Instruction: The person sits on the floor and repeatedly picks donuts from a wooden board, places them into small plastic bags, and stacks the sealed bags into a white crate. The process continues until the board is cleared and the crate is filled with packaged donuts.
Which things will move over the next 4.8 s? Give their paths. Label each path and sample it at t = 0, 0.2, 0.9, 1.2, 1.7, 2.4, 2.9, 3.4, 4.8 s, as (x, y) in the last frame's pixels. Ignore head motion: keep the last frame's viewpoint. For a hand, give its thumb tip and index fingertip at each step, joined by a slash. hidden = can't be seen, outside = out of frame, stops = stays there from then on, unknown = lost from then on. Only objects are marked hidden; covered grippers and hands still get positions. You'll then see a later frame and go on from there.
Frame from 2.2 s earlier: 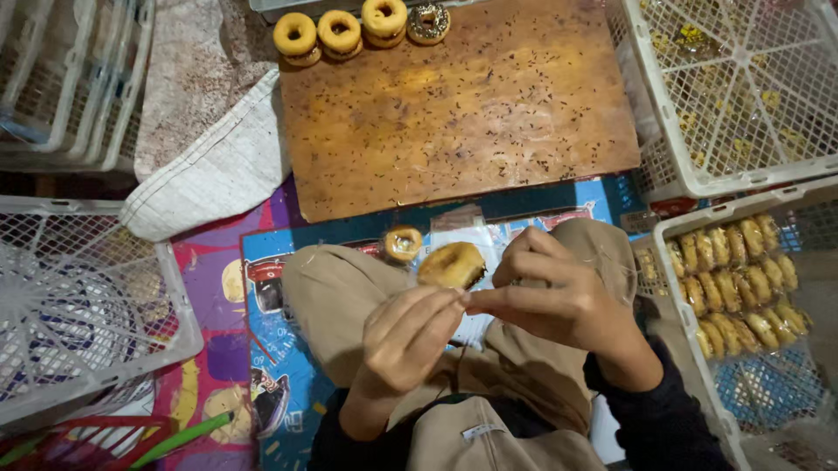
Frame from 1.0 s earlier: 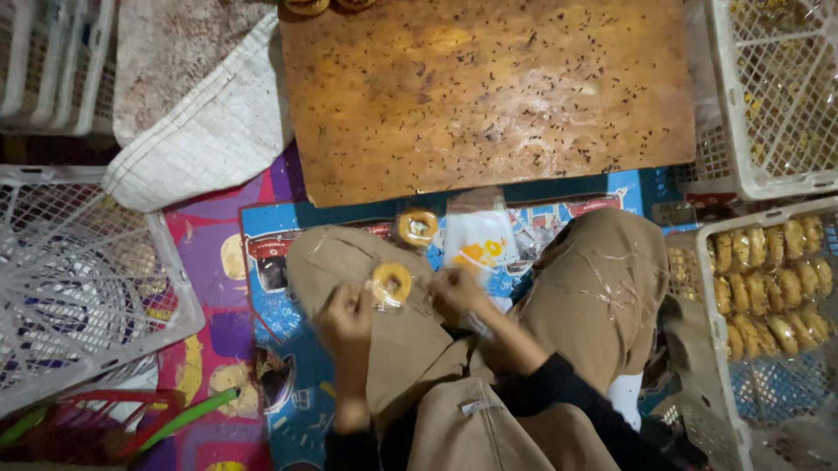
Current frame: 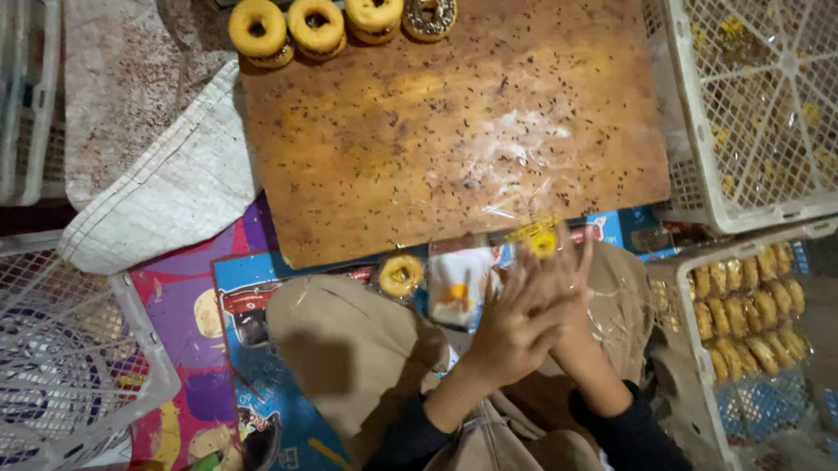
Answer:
bagged donut: (401, 275) (401, 275) (401, 275) (401, 275) (401, 275) (401, 275) (401, 275) (394, 275) (751, 417)
bagged donut: hidden hidden hidden hidden hidden hidden hidden (391, 282) (724, 415)
chocolate sprinkle donut: (429, 16) (429, 16) (426, 257) (384, 344) outside outside (362, 373) (398, 265) (793, 428)
clear plastic bag with yellow logo: (540, 241) (383, 237) (354, 229) (372, 284) (514, 430) (422, 467) (363, 359) (395, 259) (751, 413)
left hand: (549, 322)/(554, 299) (331, 245)/(343, 212) (326, 235)/(335, 214) (376, 281)/(340, 236) (488, 415)/(471, 415) (396, 404)/(390, 401) (340, 364)/(336, 376) (402, 246)/(380, 266) (571, 348)/(552, 287)
right hand: (510, 283)/(528, 236) (433, 281)/(415, 245) (451, 273)/(456, 231) (433, 331)/(429, 293) (531, 450)/(508, 427) (533, 352)/(517, 315) (384, 350)/(388, 365) (395, 268)/(419, 261) (706, 423)/(747, 401)

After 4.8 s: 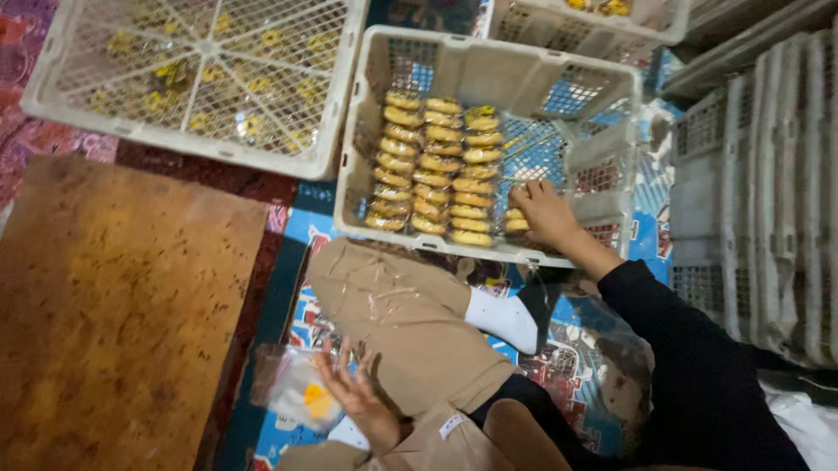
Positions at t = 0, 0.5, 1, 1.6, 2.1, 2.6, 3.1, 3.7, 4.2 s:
bagged donut: (517, 225) (520, 217) (488, 285) (488, 285) hidden hidden hidden hidden hidden
chocolate sprinkle donut: (526, 199) (521, 189) (491, 267) (491, 267) hidden hidden hidden hidden hidden
clear plastic bag with yellow logo: hidden hidden (329, 390) (286, 418) outside outside outside outside outside
left hand: (351, 396)/(316, 358) outside (331, 423)/(306, 429) (276, 433)/(265, 430) outside outside outside outside outside
right hand: (524, 236)/(516, 198) (531, 188)/(537, 178) (347, 382)/(330, 373) (311, 409)/(312, 400) outside outside outside/(86, 450) outside outside

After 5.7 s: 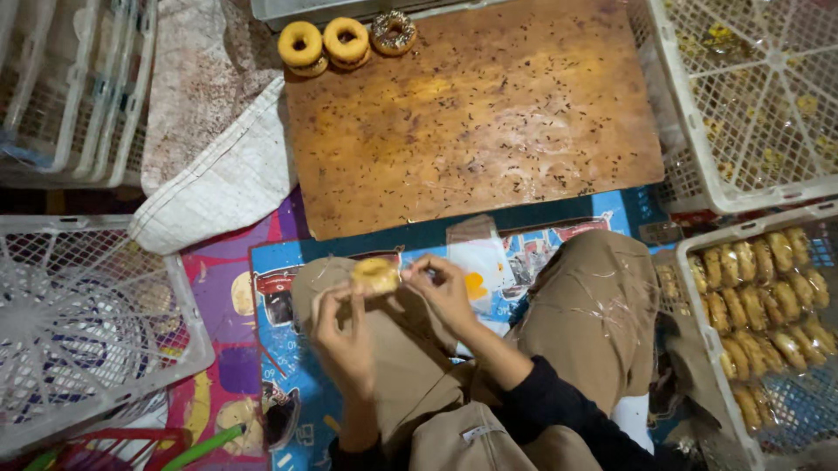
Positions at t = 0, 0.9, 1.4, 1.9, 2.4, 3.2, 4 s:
chocolate sprinkle donut: (375, 276) (420, 252) stops
chocolate sprinkle donut: (393, 33) (393, 33) (393, 33) (393, 33) (418, 81) (489, 271) (514, 292)
clear plastic bag with yellow logo: (377, 277) (420, 252) stops
clear plastic bag with yellow logo: hidden (500, 240) (544, 116) (354, 233) (336, 242) (414, 245) (413, 252)
left hand: (359, 294)/(357, 297) (502, 279)/(513, 265) (479, 274)/(473, 279) (358, 246)/(373, 232) (306, 237)/(308, 218) (422, 243)/(422, 215) (420, 255)/(408, 238)
right hand: (407, 283)/(411, 288) (493, 280)/(489, 260) (528, 152)/(535, 109) (414, 228)/(406, 206) (437, 113)/(446, 60) (506, 289)/(556, 223) (528, 304)/(591, 234)

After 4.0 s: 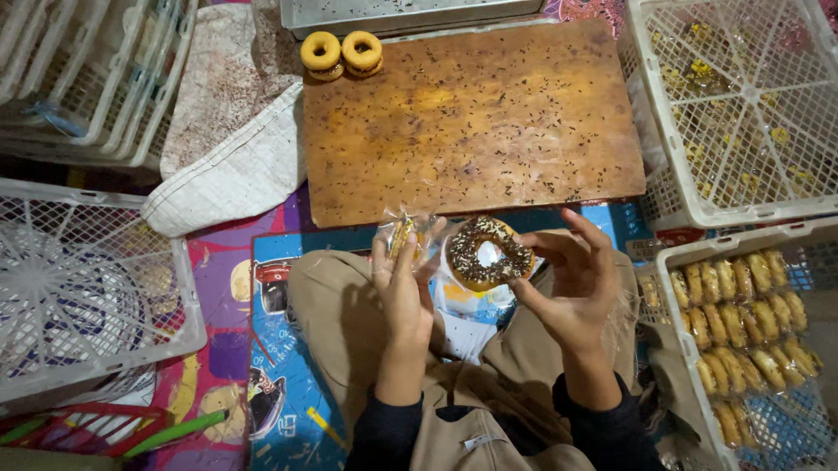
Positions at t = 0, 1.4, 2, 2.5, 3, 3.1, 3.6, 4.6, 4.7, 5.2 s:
chocolate sprinkle donut: (487, 253) (455, 284) (498, 313) (385, 283) (410, 254) stops
clear plastic bag with yellow logo: (405, 238) (448, 287) (500, 314) (385, 284) (410, 256) stops
clear plastic bag with yellow logo: hidden hidden hidden hidden hidden hidden (459, 278) (450, 272) (438, 269) (436, 277)
left hand: (410, 239)/(401, 223) (418, 274)/(407, 249) (469, 326)/(468, 319) (359, 287)/(358, 287) (390, 265)/(386, 270) (405, 256)/(396, 255) (435, 259)/(452, 257) (414, 248)/(422, 244) (420, 259)/(436, 255) (416, 268)/(446, 271)
right hand: (503, 279)/(559, 213) (458, 310)/(447, 261) (504, 312)/(501, 281) (402, 295)/(402, 294) (458, 292)/(459, 282) (459, 294)/(461, 287) (467, 270)/(476, 237) (461, 281)/(448, 257) (450, 288)/(439, 262) (439, 297)/(427, 278)

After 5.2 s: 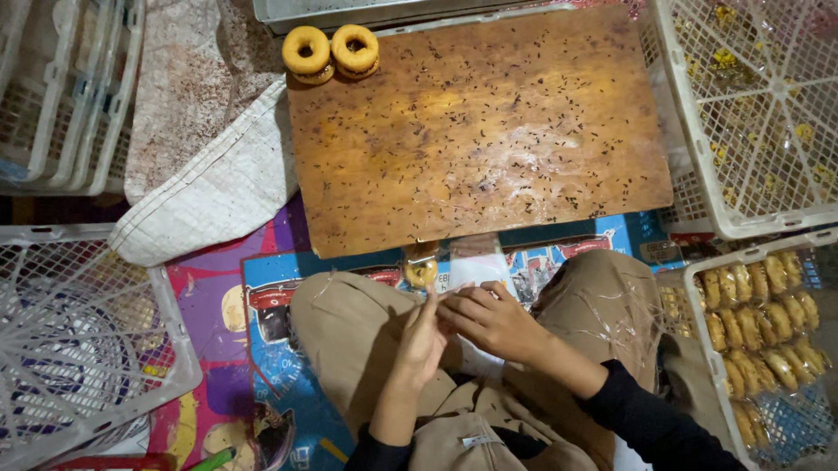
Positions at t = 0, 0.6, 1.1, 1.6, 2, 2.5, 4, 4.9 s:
chocolate sprinkle donut: (355, 47) (355, 47) (336, 24) (350, 56) (430, 253) (480, 330) (380, 327) (415, 264)
clear plastic bag with yellow logo: (452, 304) (469, 247) (291, 282) (282, 261) (374, 227) (468, 314) (380, 329) (415, 264)
left hand: (428, 291)/(461, 292) (489, 301)/(489, 274) (277, 284)/(276, 282) (251, 272)/(267, 250) (346, 223)/(367, 202) (428, 298)/(418, 269) (356, 326)/(353, 332) (414, 264)/(393, 260)
right hand: (458, 329)/(444, 311) (469, 298)/(469, 254) (345, 84)/(373, 43) (358, 93)/(371, 56) (442, 276)/(454, 219) (488, 340)/(485, 324) (402, 327)/(404, 336) (425, 267)/(438, 262)

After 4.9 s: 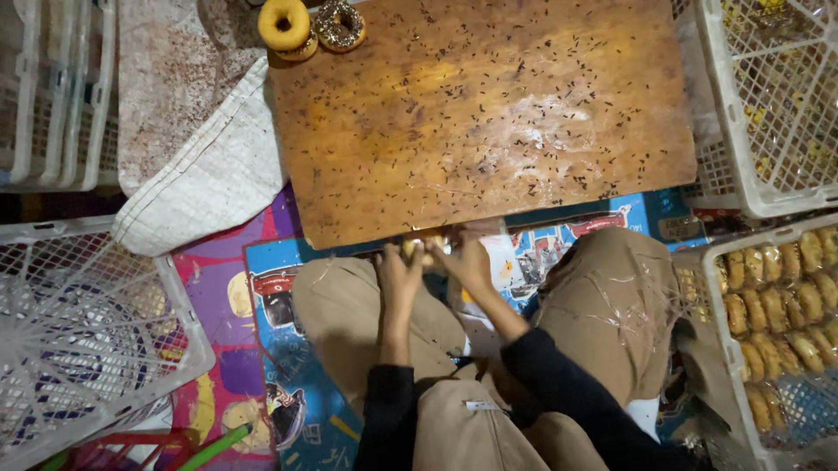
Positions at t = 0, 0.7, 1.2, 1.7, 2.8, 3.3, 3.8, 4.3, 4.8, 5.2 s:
chocolate sprinkle donut: (339, 26) (339, 26) (339, 26) (343, 49) (539, 458) (496, 465) (372, 302) (397, 290) (414, 244) (422, 250)
clear plastic bag with yellow logo: hidden (460, 278) (399, 261) (298, 259) (525, 402) (482, 402) (372, 296) (396, 289) (412, 244) (421, 249)
left hand: (419, 247)/(398, 243) (473, 283)/(452, 261) (365, 253)/(380, 233) (255, 254)/(261, 229) (495, 350)/(486, 336) (450, 390)/(447, 384) (354, 322)/(352, 322) (380, 295)/(378, 294) (411, 244)/(408, 244) (419, 267)/(383, 235)
right hand: (431, 250)/(444, 244) (489, 297)/(488, 295) (434, 319)/(413, 279) (360, 87)/(368, 33) (539, 371)/(521, 353) (591, 280)/(591, 273) (404, 305)/(408, 309) (440, 290)/(439, 300) (438, 249)/(435, 258) (431, 269)/(432, 251)

